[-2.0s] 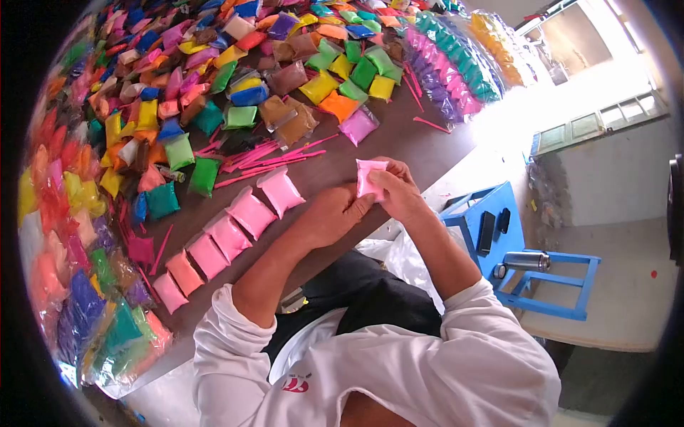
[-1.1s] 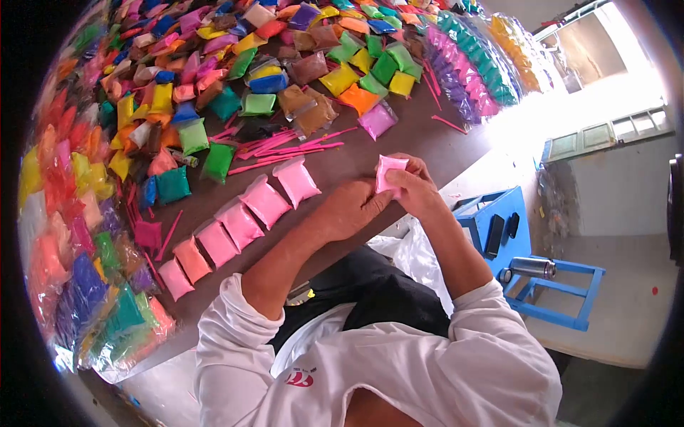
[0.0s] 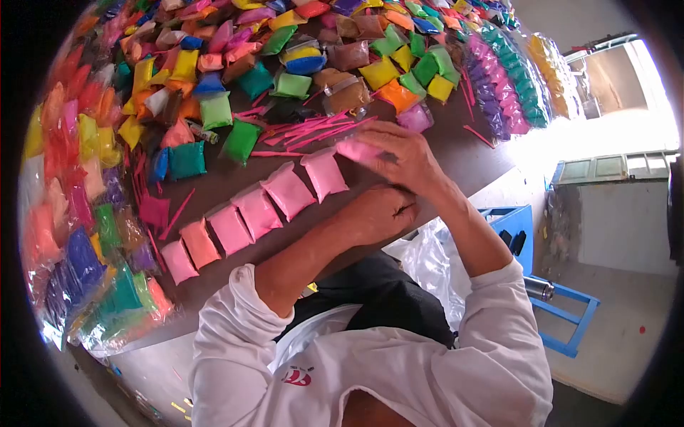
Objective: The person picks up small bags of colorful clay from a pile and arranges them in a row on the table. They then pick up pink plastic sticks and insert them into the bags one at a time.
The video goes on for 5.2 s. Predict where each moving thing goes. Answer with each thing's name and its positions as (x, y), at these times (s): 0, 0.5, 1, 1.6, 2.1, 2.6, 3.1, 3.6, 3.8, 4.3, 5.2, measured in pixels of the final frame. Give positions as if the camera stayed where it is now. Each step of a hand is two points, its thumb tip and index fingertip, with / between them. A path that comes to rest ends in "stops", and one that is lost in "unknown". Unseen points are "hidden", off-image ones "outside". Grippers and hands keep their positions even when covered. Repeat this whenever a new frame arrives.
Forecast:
light pink clay bag: (359, 152) (353, 166) stops
right hand: (363, 163)/(360, 135) (361, 178)/(354, 150) (344, 115)/(344, 103) (135, 104)/(133, 88) (184, 24)/(179, 7) outside (227, 2)/(249, 0) (185, 34)/(192, 22) (188, 29)/(197, 19) outside outside

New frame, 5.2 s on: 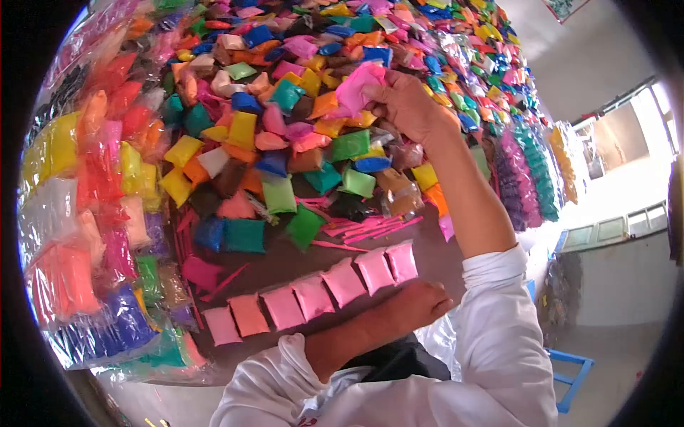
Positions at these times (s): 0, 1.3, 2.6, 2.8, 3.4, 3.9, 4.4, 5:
hot pink clay bag: (358, 90) (451, 277) (445, 288) (449, 287) (448, 283) (446, 286) (456, 291) (458, 287)
left hand: (452, 306)/(440, 303) (456, 287)/(445, 302) (457, 295)/(446, 303) (461, 292)/(451, 303) (460, 286)/(449, 303) (459, 292)/(449, 303) (461, 311)/(452, 308) (458, 302)/(439, 308)
right hand: (364, 84)/(360, 82) (471, 276)/(463, 278) (466, 291)/(461, 281) (471, 285)/(469, 278) (507, 293)/(508, 289) (468, 289)/(461, 286) (460, 289)/(462, 279) (463, 289)/(459, 288)

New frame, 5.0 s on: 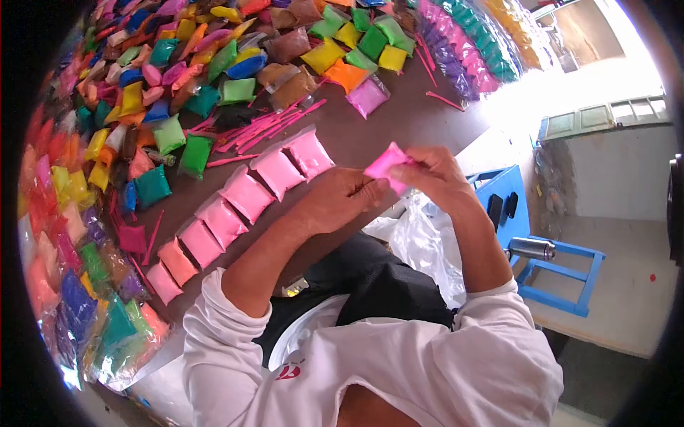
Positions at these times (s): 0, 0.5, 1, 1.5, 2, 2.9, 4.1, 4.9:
hot pink clay bag: (390, 168) (359, 132) (344, 146) (345, 137) stops
light purple clay bag: (367, 96) (367, 96) (367, 96) (367, 96) (364, 94) (341, 37) hidden (352, 36)
left hand: (387, 185)/(374, 200) (385, 201)/(368, 205) (385, 200)/(370, 203) (387, 198)/(385, 195) (388, 196)/(370, 201) (376, 197)/(365, 200) (380, 191)/(365, 201) (379, 190)/(363, 199)
right hand: (392, 168)/(393, 170) (366, 125)/(364, 119) (331, 128)/(317, 115) (350, 154)/(348, 131) (368, 112)/(379, 90) (323, 11)/(324, 4) outside (181, 65)/(177, 45)

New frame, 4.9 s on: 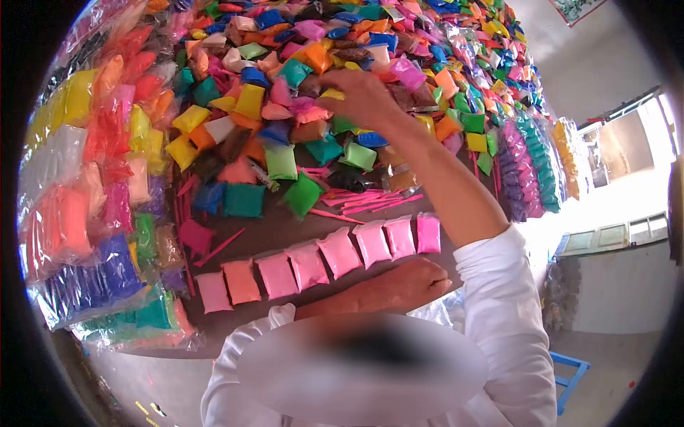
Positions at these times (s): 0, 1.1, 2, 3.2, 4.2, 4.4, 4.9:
hot pink clay bag: (280, 92) (283, 78) (468, 235) (449, 268) (453, 229) (452, 227) hidden
left hand: (450, 284)/(431, 287) (454, 279)/(455, 276) (453, 285)/(432, 288) (453, 284)/(439, 283) (449, 289)/(432, 287) stops
right hand: (321, 104)/(321, 80) (289, 78)/(295, 84) (477, 240)/(475, 229) (458, 279)/(453, 259) (452, 219)/(459, 194) (439, 244)/(450, 211) (428, 240)/(431, 213)

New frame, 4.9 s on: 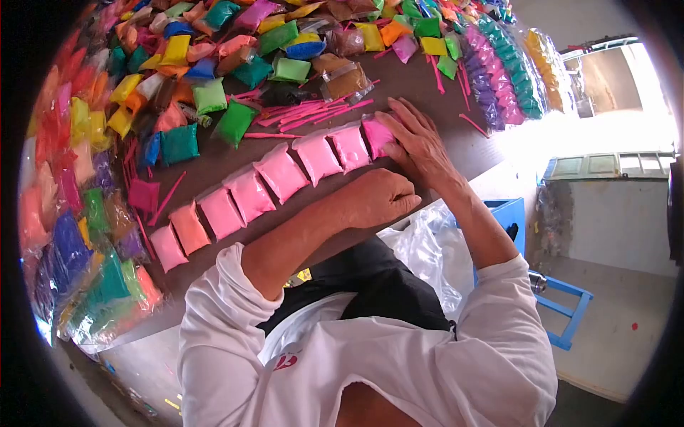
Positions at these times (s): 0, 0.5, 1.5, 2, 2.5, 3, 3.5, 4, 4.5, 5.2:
salmon pink clay bag: (201, 50) (201, 50) (201, 50) (201, 50) (201, 50) (201, 50) (212, 30) (243, 18) (305, 58) (321, 112)
left hand: (419, 202)/(403, 203) (414, 222)/(404, 215) (414, 217)/(412, 209) (423, 216)/(420, 209) (421, 214)/(418, 208) (417, 208)/(414, 204) (420, 206)/(415, 204) (415, 209)/(404, 208) stops
right hand: (385, 147)/(383, 116) (368, 143)/(373, 130) (294, 180)/(291, 159) (231, 225)/(221, 201) (206, 239)/(198, 226) (176, 108)/(170, 85) (208, 19)/(216, 17) outside/(240, 8) (310, 38)/(303, 45) (319, 97)/(322, 103)

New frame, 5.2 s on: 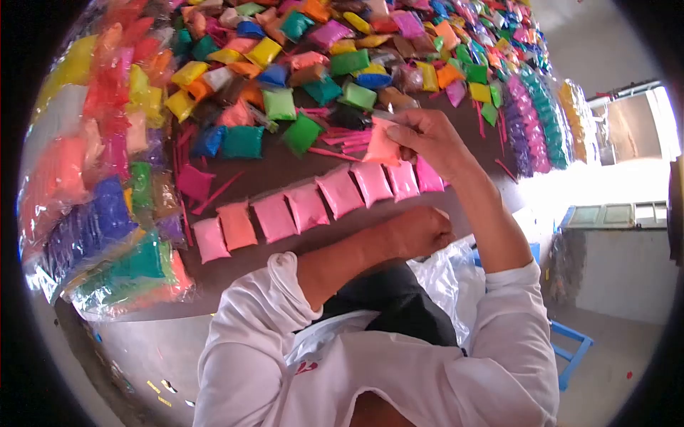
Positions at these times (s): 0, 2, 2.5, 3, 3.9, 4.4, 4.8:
salmon pink clay bag: (384, 142) (363, 27) (363, 27) (363, 27) (363, 27) hidden hidden
magenta clay bag: outside outside outside outside (465, 211) stops
right hand: (389, 129)/(388, 134) (280, 29)/(273, 11) outside outside (469, 214)/(466, 207) (462, 223)/(460, 205) (474, 204)/(463, 196)

